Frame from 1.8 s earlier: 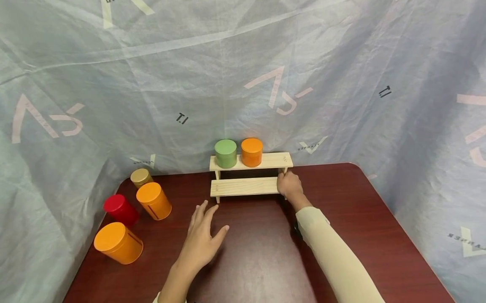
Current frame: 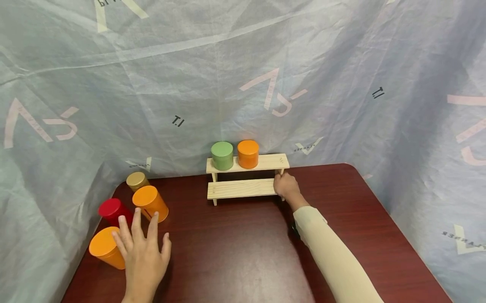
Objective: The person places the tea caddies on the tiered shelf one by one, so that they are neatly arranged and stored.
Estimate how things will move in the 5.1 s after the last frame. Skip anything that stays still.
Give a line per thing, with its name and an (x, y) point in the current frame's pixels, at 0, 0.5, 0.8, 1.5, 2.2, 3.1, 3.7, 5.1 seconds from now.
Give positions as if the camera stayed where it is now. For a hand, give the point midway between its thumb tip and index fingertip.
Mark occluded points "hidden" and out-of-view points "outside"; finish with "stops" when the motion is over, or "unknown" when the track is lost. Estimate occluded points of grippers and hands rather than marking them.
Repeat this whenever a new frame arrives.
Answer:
tall orange tea caddy: (112, 247) (112, 247) (112, 247) (112, 247) (115, 248) (132, 239) (142, 237) (169, 227)
left hand: (164, 226) (127, 228) (119, 232) (99, 244) (112, 240) (129, 234) (138, 232) (167, 222)

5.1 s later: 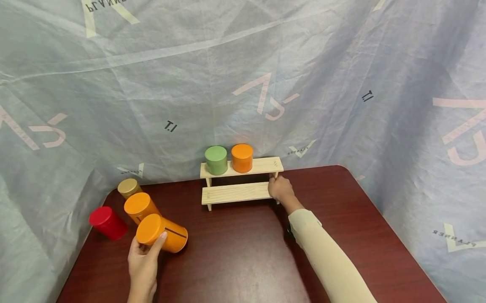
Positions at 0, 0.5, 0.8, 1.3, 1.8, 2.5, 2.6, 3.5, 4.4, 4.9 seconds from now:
tall orange tea caddy: (163, 234) (169, 232) (172, 232) (174, 232) (175, 233) (179, 230) (180, 229) (184, 229) (187, 223) (192, 218)
left hand: (161, 229) (168, 228) (170, 227) (174, 227) (175, 228) (179, 224) (180, 224) (183, 223) (186, 217) (191, 213)

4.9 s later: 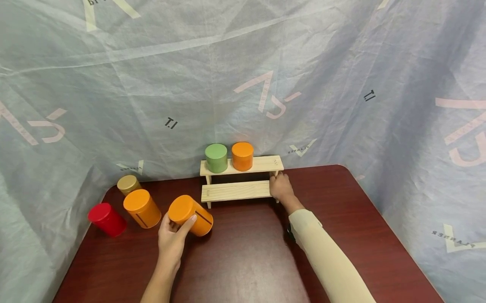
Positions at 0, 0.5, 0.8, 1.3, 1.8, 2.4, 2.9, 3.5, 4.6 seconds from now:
tall orange tea caddy: (191, 215) (195, 212) (195, 211) (202, 206) (210, 202) (215, 201) (219, 200) (222, 200) (232, 193)
left hand: (191, 211) (194, 207) (195, 206) (201, 201) (210, 197) (215, 195) (219, 195) (222, 195) (235, 188)

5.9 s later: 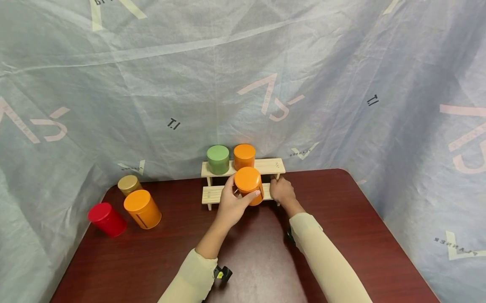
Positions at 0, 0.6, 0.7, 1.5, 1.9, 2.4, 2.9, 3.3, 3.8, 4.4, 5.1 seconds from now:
tall orange tea caddy: (249, 185) (255, 181) (257, 180) (265, 179) (267, 177) (269, 174) (269, 167) (270, 163) (269, 159) (269, 158) (270, 154)
left hand: (255, 181) (261, 178) (262, 178) (268, 176) (271, 175) (272, 171) (273, 164) (272, 161) (271, 158) (270, 157) (271, 154)

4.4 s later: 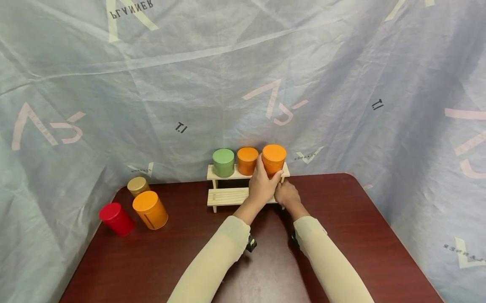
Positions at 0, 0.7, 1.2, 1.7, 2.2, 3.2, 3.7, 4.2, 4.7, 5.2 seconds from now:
left hand: (275, 160) (275, 157) (275, 155) (274, 156) (271, 155) (270, 158) (269, 160) (269, 160) (270, 163) (268, 170)

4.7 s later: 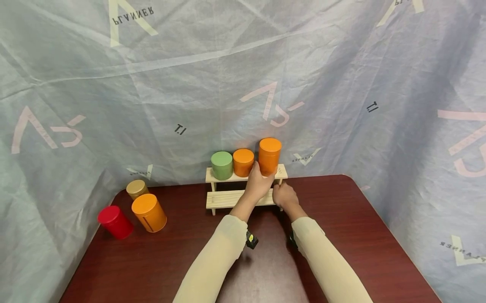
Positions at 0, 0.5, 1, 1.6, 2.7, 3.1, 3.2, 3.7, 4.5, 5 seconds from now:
left hand: (267, 165) (266, 172) (265, 175) (262, 182) (251, 193) (243, 193) (241, 193) (230, 194) (215, 193) (207, 193)

